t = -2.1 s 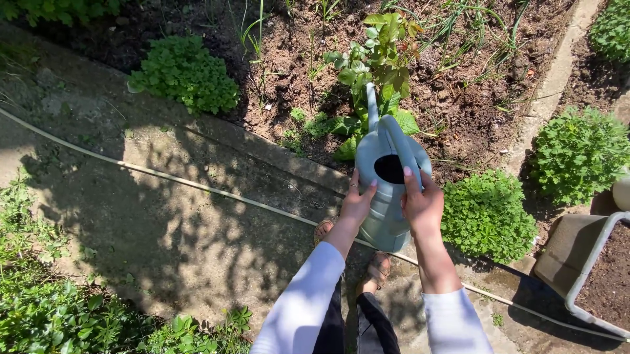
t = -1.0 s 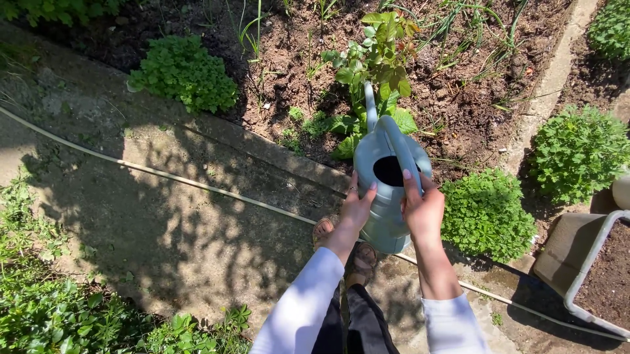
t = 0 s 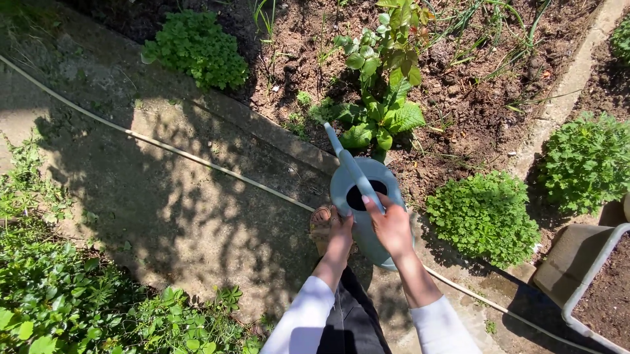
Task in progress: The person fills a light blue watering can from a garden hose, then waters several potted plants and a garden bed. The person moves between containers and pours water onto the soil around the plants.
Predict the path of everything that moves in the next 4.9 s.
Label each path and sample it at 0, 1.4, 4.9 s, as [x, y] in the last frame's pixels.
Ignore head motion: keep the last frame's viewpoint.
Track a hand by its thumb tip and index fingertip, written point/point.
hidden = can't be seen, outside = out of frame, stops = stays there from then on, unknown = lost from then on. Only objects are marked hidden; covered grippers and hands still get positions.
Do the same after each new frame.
light blue watering can: [366, 202] [362, 209] [359, 214]
left hand: [350, 213]/[334, 207] [344, 213]/[332, 208] [193, 144]/[240, 120]
right hand: [364, 198]/[369, 195] [358, 201]/[362, 203] [363, 207]/[364, 208]

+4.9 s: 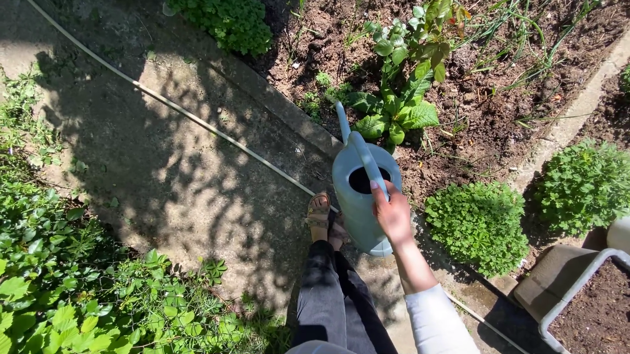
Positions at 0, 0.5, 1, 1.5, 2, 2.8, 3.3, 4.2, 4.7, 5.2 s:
light blue watering can: [367, 191] [369, 192] [361, 187] [316, 161] [228, 105] [189, 47] [201, 17] outside [148, 41] [145, 40]
right hand: [374, 183]/[372, 186] [374, 185]/[375, 188] [367, 188]/[366, 191] [320, 148]/[319, 160] [230, 92]/[248, 101] [172, 14]/[196, 30] outside outside [119, 7]/[144, 20] [98, 10]/[122, 22]

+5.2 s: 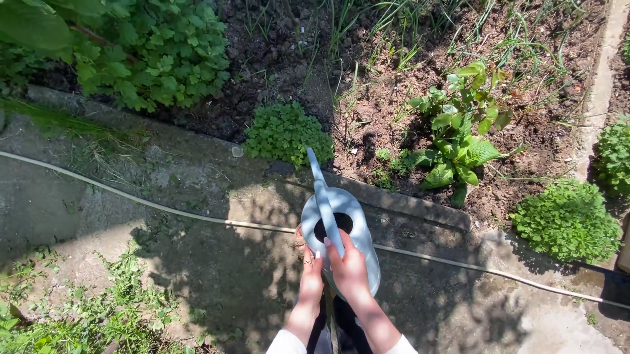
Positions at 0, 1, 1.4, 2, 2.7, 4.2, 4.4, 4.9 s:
light blue watering can: [338, 234] [336, 213] [325, 202] [312, 192] [356, 181] [391, 212] [394, 222] [399, 247]
left hand: [319, 256]/[306, 246] [319, 228]/[305, 219] [312, 221]/[297, 210] [302, 213]/[285, 206] [357, 198]/[336, 182] [387, 226]/[362, 212] [394, 236]/[369, 221] [401, 263]/[375, 248]
right hand: [328, 241]/[329, 233] [326, 201]/[337, 199] [315, 193]/[326, 189] [298, 182]/[306, 176] [355, 163]/[362, 165] [395, 195]/[399, 199] [396, 207]/[399, 208] [400, 232]/[402, 232]

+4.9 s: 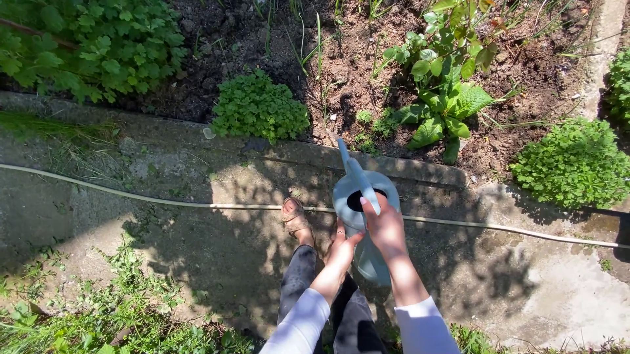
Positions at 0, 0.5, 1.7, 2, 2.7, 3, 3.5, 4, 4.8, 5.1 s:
light blue watering can: [366, 214] [376, 225] [386, 242] [411, 251] [431, 214] [432, 198] [420, 180] [408, 166] [351, 144] [325, 133]
left hand: [370, 230]/[347, 217] [372, 235]/[352, 220] [371, 247]/[353, 231] [393, 251]/[377, 234] [408, 221]/[390, 206] [420, 210]/[396, 194] [406, 188]/[387, 175] [400, 172]/[381, 162] [342, 153]/[327, 149] [320, 143]/[307, 140]
right hand: [361, 198]/[368, 197] [375, 204]/[384, 206] [390, 229]/[387, 225] [421, 239]/[416, 235] [452, 204]/[450, 203] [439, 186]/[440, 185] [433, 161]/[434, 160] [417, 147]/[430, 137] [348, 117]/[360, 105] [320, 107]/[333, 94]

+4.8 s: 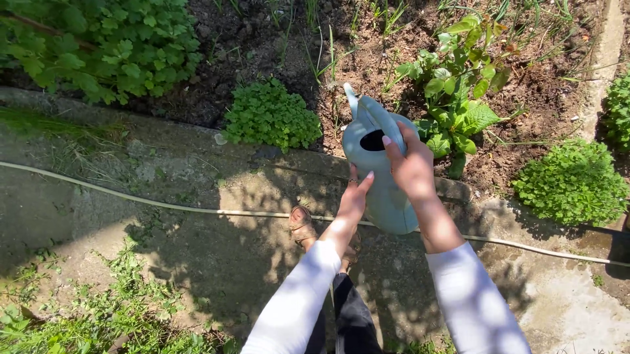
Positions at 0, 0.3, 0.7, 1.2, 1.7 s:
light blue watering can: [382, 162] [358, 151] [325, 133] [303, 126] [275, 124]
left hand: [372, 171]/[353, 165] [353, 161]/[335, 156] [319, 144]/[304, 140] [290, 132]/[282, 130] [275, 134]/[261, 131]
right hand: [385, 139]/[395, 126] [356, 127]/[368, 114] [318, 104]/[331, 93] [293, 91]/[308, 79] [256, 95]/[270, 80]

